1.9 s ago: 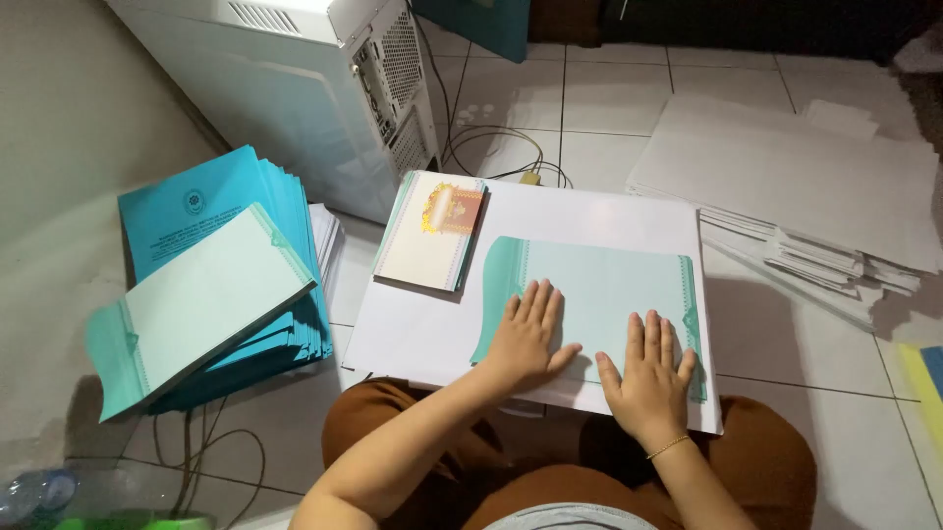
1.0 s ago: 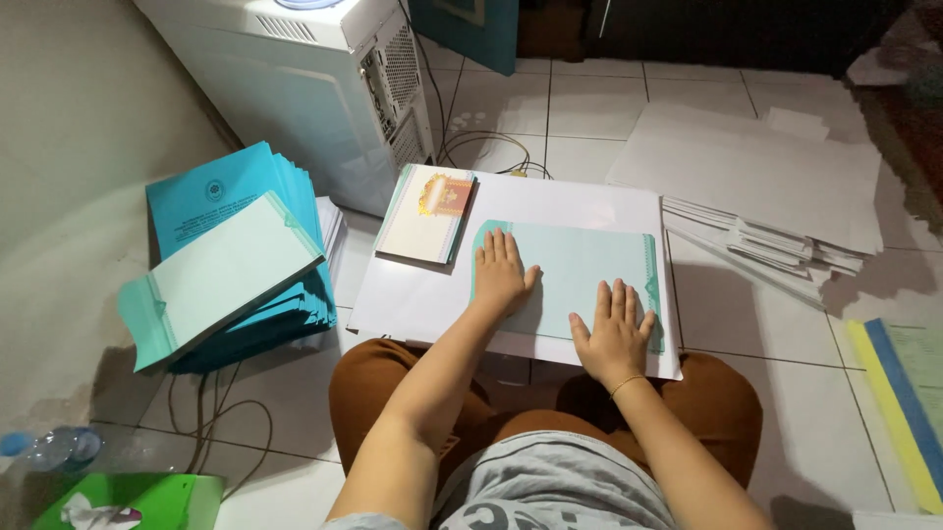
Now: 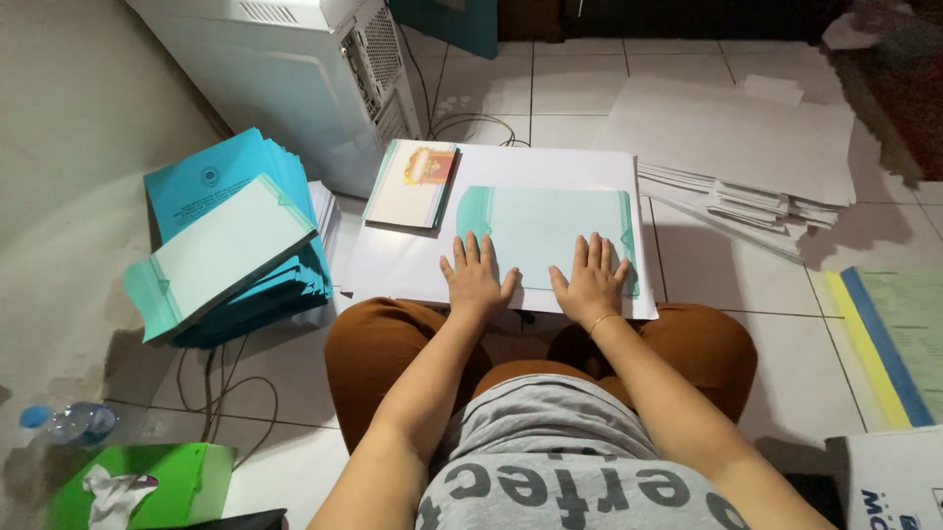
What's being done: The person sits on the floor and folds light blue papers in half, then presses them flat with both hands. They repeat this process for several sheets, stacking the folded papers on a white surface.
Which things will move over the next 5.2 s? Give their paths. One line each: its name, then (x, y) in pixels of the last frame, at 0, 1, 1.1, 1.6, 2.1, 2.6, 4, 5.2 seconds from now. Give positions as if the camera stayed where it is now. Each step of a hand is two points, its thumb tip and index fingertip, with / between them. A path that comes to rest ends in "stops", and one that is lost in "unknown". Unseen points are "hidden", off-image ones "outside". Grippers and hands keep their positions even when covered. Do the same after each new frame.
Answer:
folded cream and teal invitation card: (413, 185) (413, 185) (413, 185) (413, 185) (427, 186) (513, 208) (548, 234) (549, 237)
left hand: (517, 270)/(486, 239) (517, 262)/(485, 234) (514, 264)/(484, 234) (398, 229)/(370, 212) (381, 249)/(373, 246) (491, 250)/(485, 245) (462, 257)/(458, 239) (487, 265)/(469, 246)
right hand: (552, 267)/(581, 240) (552, 257)/(578, 228) (552, 259)/(579, 227) (437, 250)/(432, 209) (442, 233)/(426, 211) (522, 249)/(566, 212) (601, 267)/(630, 250) (602, 269)/(641, 242)

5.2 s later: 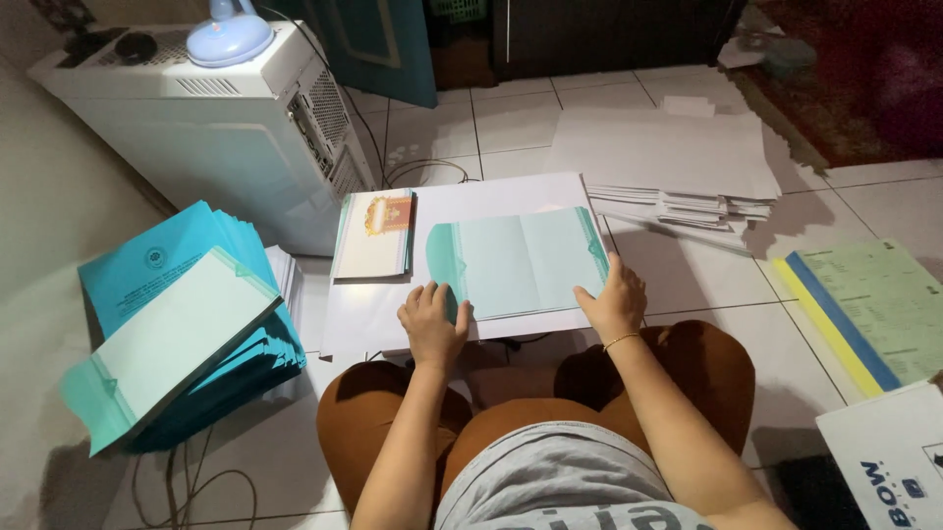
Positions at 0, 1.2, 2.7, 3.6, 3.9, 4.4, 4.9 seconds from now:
left hand: (467, 303)/(446, 287) (485, 333)/(440, 299) (497, 285)/(463, 259) (488, 277)/(461, 255) stops
right hand: (579, 288)/(611, 257) (564, 317)/(594, 284) (502, 246)/(514, 222) (498, 284)/(511, 254) (502, 306)/(514, 273) (506, 315)/(515, 281) (527, 315)/(544, 286)

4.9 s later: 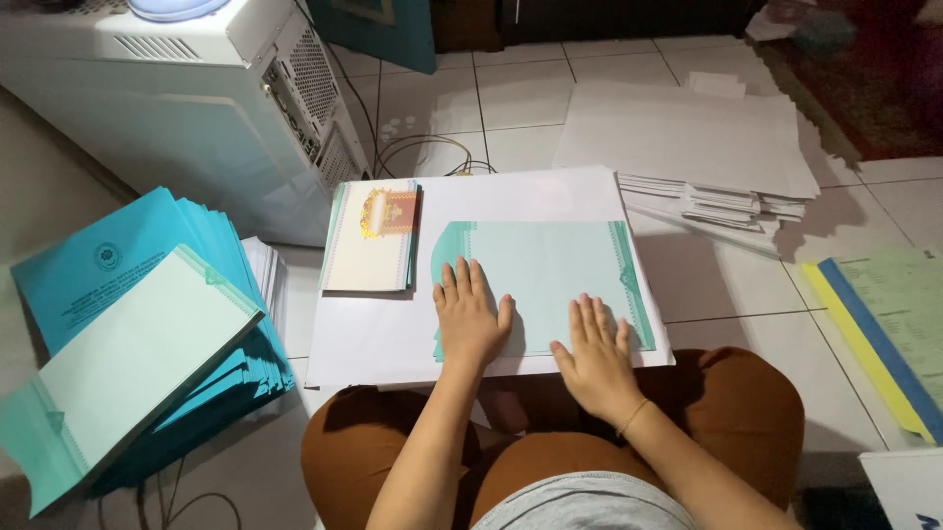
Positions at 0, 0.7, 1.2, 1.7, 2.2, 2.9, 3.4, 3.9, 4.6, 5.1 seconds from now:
right hand: (552, 342)/(570, 306) (532, 354)/(543, 312) (519, 291)/(534, 257) (512, 257)/(529, 226) (605, 347)/(621, 311) (519, 278)/(534, 245) (511, 265)/(530, 234) (523, 338)/(539, 297) (566, 348)/(579, 309) (537, 322)/(550, 282)

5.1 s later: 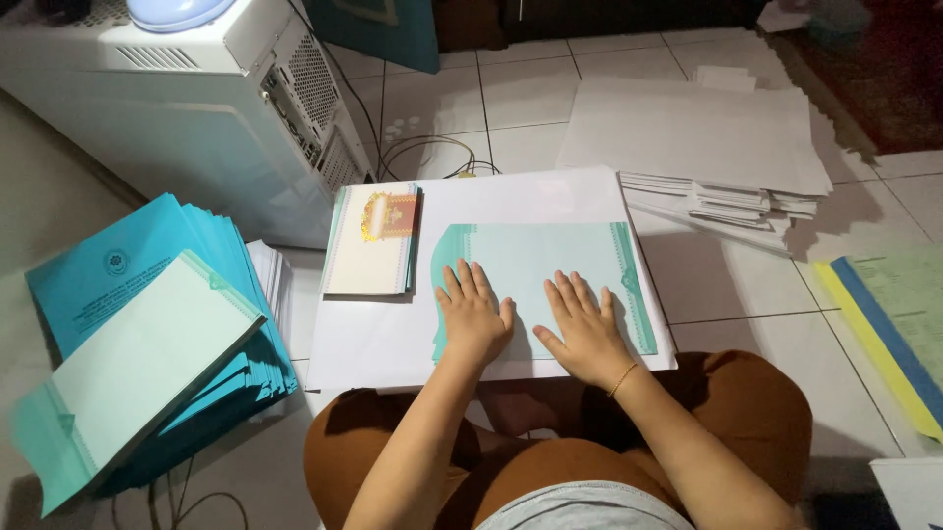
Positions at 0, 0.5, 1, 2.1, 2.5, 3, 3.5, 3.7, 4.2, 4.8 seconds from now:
left hand: (511, 302)/(474, 270) (527, 289)/(492, 251) (491, 260)/(468, 226) (524, 331)/(470, 285) (524, 330)/(471, 286) (507, 322)/(471, 287) stops
right hand: (533, 326)/(547, 285) (530, 331)/(541, 287) (532, 330)/(542, 288) (540, 327)/(543, 288) (515, 267)/(527, 234) (517, 344)/(534, 302) (518, 346)/(539, 306) (511, 316)/(535, 282) (521, 345)/(537, 302) (515, 337)/(539, 296)

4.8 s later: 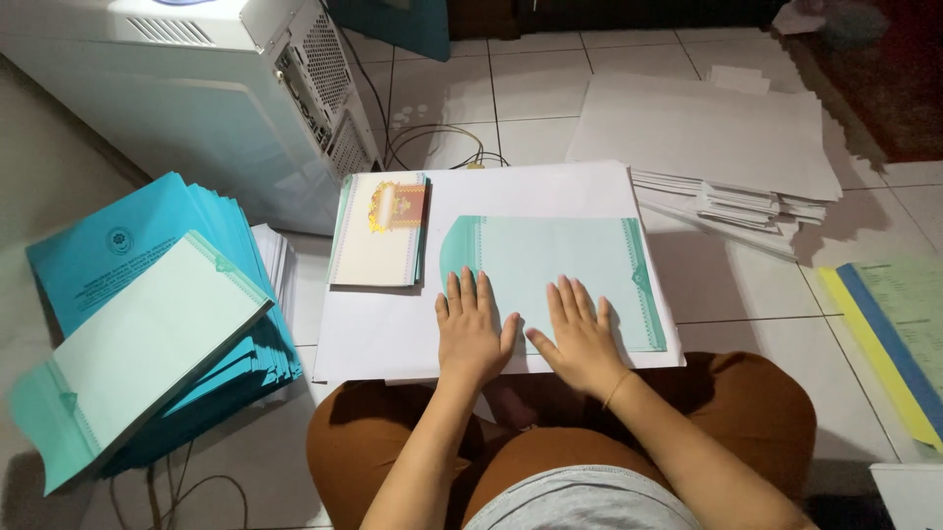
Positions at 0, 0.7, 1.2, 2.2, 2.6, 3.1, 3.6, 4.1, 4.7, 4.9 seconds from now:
left hand: (518, 313)/(481, 277) (519, 313)/(481, 277) (521, 315)/(482, 277) (526, 307)/(477, 273) (523, 262)/(484, 227) (513, 271)/(494, 229) (545, 336)/(529, 276) (555, 342)/(508, 292) (535, 283)/(492, 246) (554, 378)/(535, 308)
right hand: (526, 330)/(550, 289) (541, 317)/(547, 280) (542, 344)/(548, 304) (570, 331)/(620, 280) stops

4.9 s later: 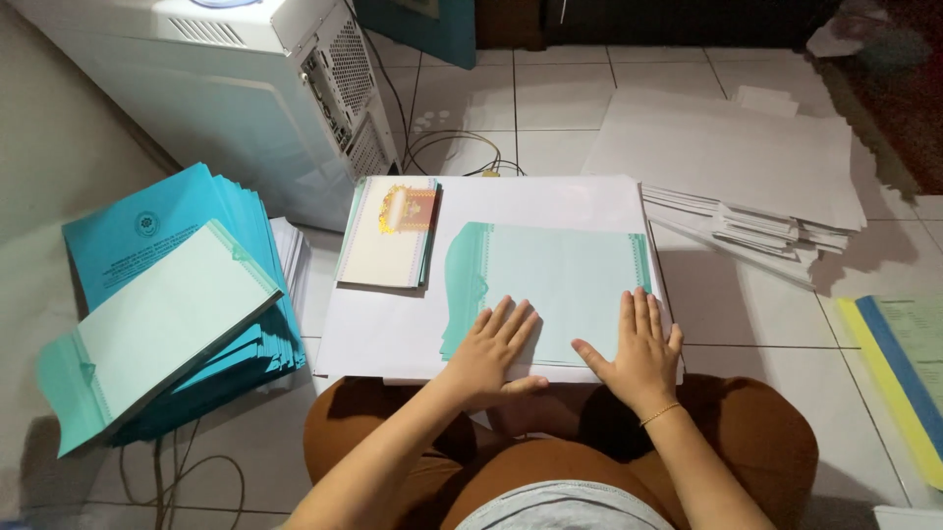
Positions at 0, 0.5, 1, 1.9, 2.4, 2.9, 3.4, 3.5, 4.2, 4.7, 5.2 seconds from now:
folded cream and teal invitation card: (387, 233) (387, 233) (387, 233) (387, 233) (409, 226) (520, 290) (556, 293) stops
left hand: (547, 388)/(535, 317) (533, 287)/(498, 250) (529, 319)/(492, 281) (399, 319)/(360, 286) (355, 322)/(319, 306) (527, 330)/(526, 320) (499, 335)/(513, 327) (508, 320)/(502, 320) (455, 318)/(448, 298) (464, 320)/(479, 302) (518, 300)/(479, 273)
right hand: (572, 340)/(625, 296) (575, 340)/(625, 296) (577, 335)/(625, 296) (405, 311)/(402, 265) (447, 269)/(431, 253) (560, 346)/(589, 304) (603, 357)/(602, 374) (623, 353)/(630, 353) (639, 337)/(658, 320) (631, 340)/(654, 319) (559, 336)/(554, 304)

